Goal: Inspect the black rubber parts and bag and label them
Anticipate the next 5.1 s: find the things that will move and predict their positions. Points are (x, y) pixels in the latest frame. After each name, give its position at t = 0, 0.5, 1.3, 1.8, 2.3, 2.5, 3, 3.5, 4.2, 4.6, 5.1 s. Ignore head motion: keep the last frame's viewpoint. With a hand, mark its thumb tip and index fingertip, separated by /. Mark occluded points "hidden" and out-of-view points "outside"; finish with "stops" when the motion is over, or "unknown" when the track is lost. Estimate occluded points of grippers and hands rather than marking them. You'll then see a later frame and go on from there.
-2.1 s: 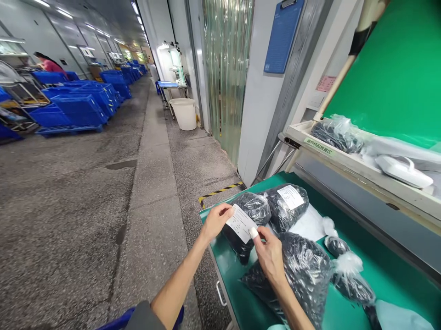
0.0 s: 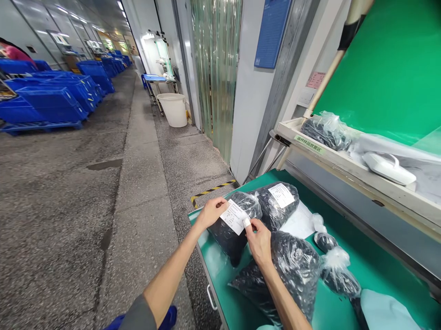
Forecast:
white printed label: (234, 216) (234, 218) (242, 225) (240, 219) (237, 212) stops
strip of labels with light blue backing: (387, 313) (387, 313) (387, 313) (387, 313) (387, 313) (387, 313) outside outside hidden hidden hidden
left hand: (228, 204)/(228, 209) (218, 195)/(219, 189) (246, 208)/(240, 193) (257, 215)/(247, 196) (245, 212)/(236, 198) (255, 220)/(246, 201) outside outside outside outside outside
right hand: (247, 219)/(246, 230) (247, 221)/(246, 231) (255, 226)/(248, 223) (317, 269)/(304, 258) outside outside outside outside unknown

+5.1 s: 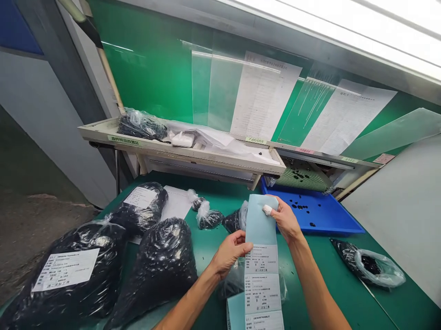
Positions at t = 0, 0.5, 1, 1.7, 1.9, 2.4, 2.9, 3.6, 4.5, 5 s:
strip of labels with light blue backing: (262, 266) (259, 267) (254, 286) (251, 287) (251, 285) (251, 282) (253, 278) (255, 277) stops
left hand: (255, 244)/(254, 238) (252, 221)/(253, 215) (246, 246)/(243, 225) (236, 235)/(242, 239) (242, 237)/(242, 239) (244, 234)/(243, 235) (241, 229)/(238, 231) stops
right hand: (263, 207)/(264, 198) (257, 211)/(255, 199) (261, 224)/(259, 224) (268, 243)/(253, 237) (266, 238)/(257, 227) (255, 233)/(264, 222) (255, 231)/(257, 225) (256, 228)/(256, 224) stops

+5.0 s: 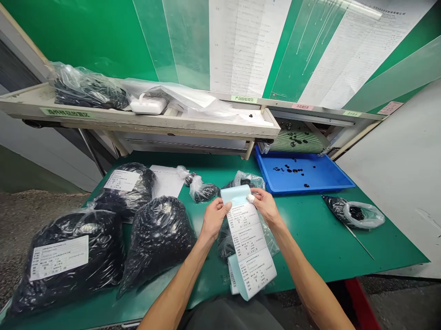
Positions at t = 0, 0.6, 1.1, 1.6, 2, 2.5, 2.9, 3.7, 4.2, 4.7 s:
strip of labels with light blue backing: (249, 243) (251, 246) (251, 246) (250, 245) (252, 247) (250, 253) (249, 255) (242, 251) (236, 251) (244, 257)
left hand: (233, 203)/(230, 203) (234, 207)/(233, 207) (232, 208)/(232, 201) (230, 209)/(231, 197) (232, 212)/(230, 192) (232, 216)/(238, 194) (229, 220)/(237, 198) (224, 198)/(230, 197) (220, 199)/(224, 202) (230, 202)/(232, 209)
right hand: (247, 196)/(247, 192) (248, 200)/(247, 199) (250, 202)/(246, 200) (249, 203)/(246, 200) (250, 204)/(246, 201) (239, 197)/(239, 198) (240, 203)/(240, 208) (243, 198)/(241, 204) (255, 184)/(251, 190) (236, 205)/(238, 208)

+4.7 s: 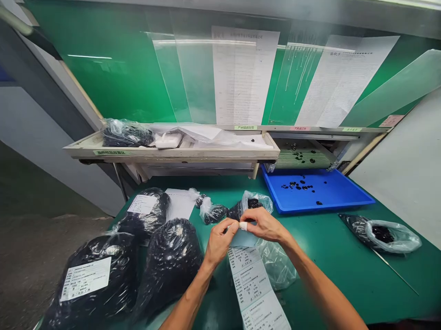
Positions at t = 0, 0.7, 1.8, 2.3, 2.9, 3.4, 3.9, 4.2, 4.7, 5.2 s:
strip of labels with light blue backing: (253, 281) (244, 268) (251, 278) (252, 282) (252, 281) (252, 280) (250, 264) (251, 269) (249, 272) (251, 267)
left hand: (237, 223)/(239, 229) (222, 212)/(222, 215) (242, 239)/(245, 240) (242, 237)/(245, 246) (241, 239)/(243, 246) (239, 236)/(240, 243) (240, 240)/(244, 234) (237, 243)/(241, 240) (242, 243)/(238, 239) (242, 241)/(240, 237)
right hand: (243, 225)/(245, 228) (263, 210)/(263, 215) (256, 230)/(247, 223) (246, 238)/(248, 243) (253, 239)/(252, 243) (246, 233)/(244, 237) (256, 220)/(254, 225) (260, 223)/(256, 221) (260, 226)/(256, 222) (257, 239)/(258, 221)

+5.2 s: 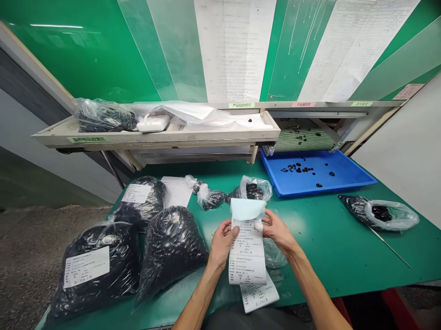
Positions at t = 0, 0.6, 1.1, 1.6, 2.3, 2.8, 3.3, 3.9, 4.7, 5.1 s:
strip of labels with light blue backing: (248, 251) (251, 264) (260, 278) (254, 278) (254, 275) (243, 267) (259, 253) (236, 236) (236, 216) (239, 220)
left hand: (238, 227)/(236, 223) (242, 232)/(246, 230) (237, 239)/(243, 242) (238, 233)/(244, 226) (247, 230)/(247, 231) (233, 219)/(232, 226) (229, 216)/(234, 220) (222, 211)/(225, 211) (218, 222)/(224, 224) (235, 227)/(234, 222)
right hand: (254, 225)/(255, 206) (255, 236)/(253, 217) (272, 252)/(259, 251) (256, 233)/(254, 234) (252, 231)/(250, 234) (284, 217)/(283, 220) (274, 212)/(273, 220) (250, 238)/(243, 222) (248, 233)/(245, 229) (256, 239)/(253, 230)

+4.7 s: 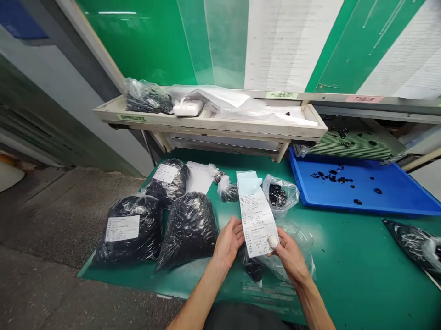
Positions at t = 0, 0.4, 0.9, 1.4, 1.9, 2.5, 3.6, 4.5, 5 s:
strip of labels with light blue backing: (256, 215) (259, 221) (257, 213) (255, 221) (258, 225) (253, 217) (251, 218) (257, 219) (249, 221)
left hand: (237, 216)/(242, 220) (256, 228)/(254, 221) (261, 232)/(258, 225) (256, 230)/(249, 222) (248, 236)/(249, 232) (248, 240)/(250, 242) (249, 252)/(253, 255) (236, 239)/(238, 243) (246, 242)/(244, 254)
right hand: (268, 237)/(264, 231) (275, 245)/(272, 234) (264, 250)/(259, 248) (288, 249)/(273, 230) (272, 248)/(267, 240) (267, 240)/(267, 243) (262, 252)/(251, 253) (285, 246)/(278, 246) (295, 236)/(291, 238)

